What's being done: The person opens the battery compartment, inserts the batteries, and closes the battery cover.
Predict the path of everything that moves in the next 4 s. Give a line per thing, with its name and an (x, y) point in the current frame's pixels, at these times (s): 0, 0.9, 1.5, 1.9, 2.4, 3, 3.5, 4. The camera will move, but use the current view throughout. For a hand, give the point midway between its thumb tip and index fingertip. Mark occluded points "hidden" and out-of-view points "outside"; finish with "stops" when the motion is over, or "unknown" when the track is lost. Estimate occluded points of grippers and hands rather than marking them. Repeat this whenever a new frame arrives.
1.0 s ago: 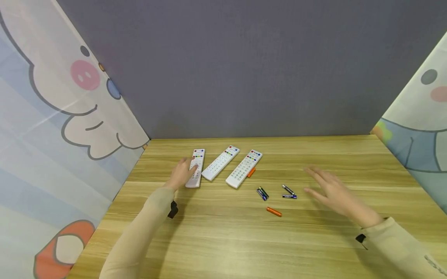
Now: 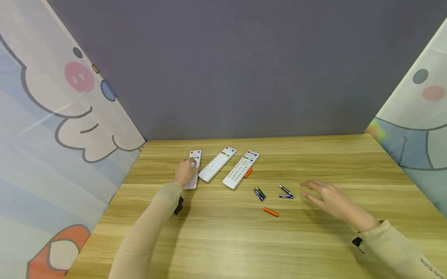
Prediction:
white remote control: (193, 169) (191, 170) (192, 167) (199, 164) (205, 161) (214, 163) (225, 168) (234, 172)
left hand: (195, 168) (192, 167) (192, 163) (197, 160) (200, 158) (207, 161) (217, 167) (227, 172)
right hand: (306, 193) (306, 194) (304, 195) (298, 195) (291, 193) (281, 197) (272, 198) (258, 198)

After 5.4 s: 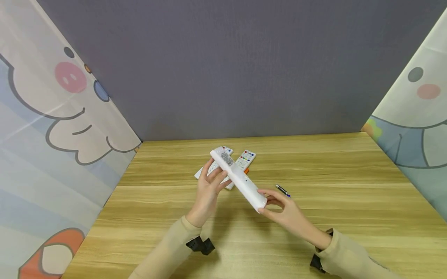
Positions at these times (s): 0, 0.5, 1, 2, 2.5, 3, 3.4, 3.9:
white remote control: (239, 180) (241, 183) (242, 185) stops
white battery cover: (256, 195) (259, 197) (261, 199) stops
right hand: (259, 205) (264, 209) (266, 211) (258, 208) stops

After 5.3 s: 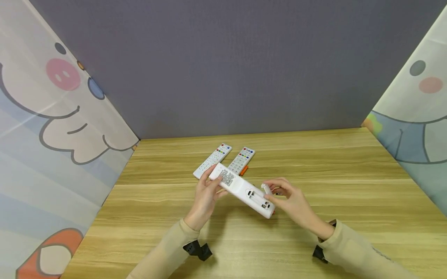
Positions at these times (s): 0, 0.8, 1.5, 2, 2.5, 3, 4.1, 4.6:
white remote control: (242, 190) (227, 191) (223, 192) stops
white battery cover: (267, 189) (286, 196) (291, 202) (291, 205) (289, 206) stops
left hand: (217, 174) (202, 176) (198, 178) (196, 178) stops
right hand: (266, 193) (285, 201) (289, 207) (288, 212) (287, 211) (274, 210) (263, 213) (263, 212)

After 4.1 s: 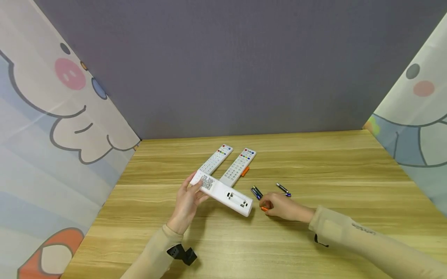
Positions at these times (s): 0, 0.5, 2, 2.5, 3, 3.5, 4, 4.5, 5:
white remote control: (222, 193) (222, 194) (228, 193) (230, 193) (233, 193) (235, 193) stops
orange battery: (265, 209) (265, 209) (264, 195) (262, 194) (255, 191) (253, 192) (252, 194) (252, 198) (253, 200)
left hand: (196, 181) (196, 182) (202, 180) (203, 180) (207, 180) unknown
right hand: (264, 214) (265, 214) (262, 200) (256, 200) (253, 197) (252, 194) (251, 193) (248, 199) (249, 203)

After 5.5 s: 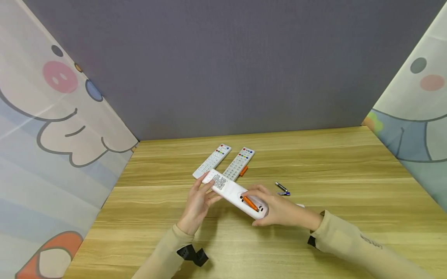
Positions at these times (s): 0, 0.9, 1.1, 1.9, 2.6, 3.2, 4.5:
white remote control: (235, 195) (235, 196) (234, 196) (232, 199) (228, 200) (224, 199) (222, 198)
orange battery: (251, 203) (249, 205) (250, 206) (247, 209) (241, 209) (236, 208) (235, 205)
left hand: (210, 180) (210, 181) (209, 182) (208, 184) (203, 185) (198, 185) (195, 184)
right hand: (248, 214) (249, 217) (248, 217) (248, 215) (269, 195) (280, 195) (282, 198)

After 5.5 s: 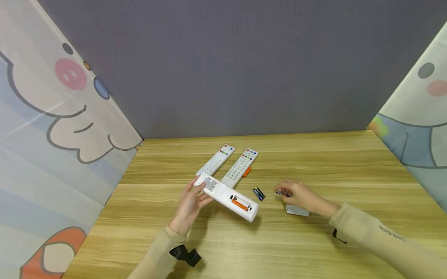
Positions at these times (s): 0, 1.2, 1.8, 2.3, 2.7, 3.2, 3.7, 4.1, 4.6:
white remote control: (226, 197) (232, 196) (234, 196) stops
orange battery: (240, 205) (246, 204) (248, 204) stops
blue battery: (283, 193) (267, 193) (261, 196) (257, 199) (257, 199) (255, 199) stops
left hand: (201, 183) (206, 181) (209, 181) stops
right hand: (280, 197) (267, 196) (261, 202) (258, 206) (258, 206) (255, 207) (260, 205) stops

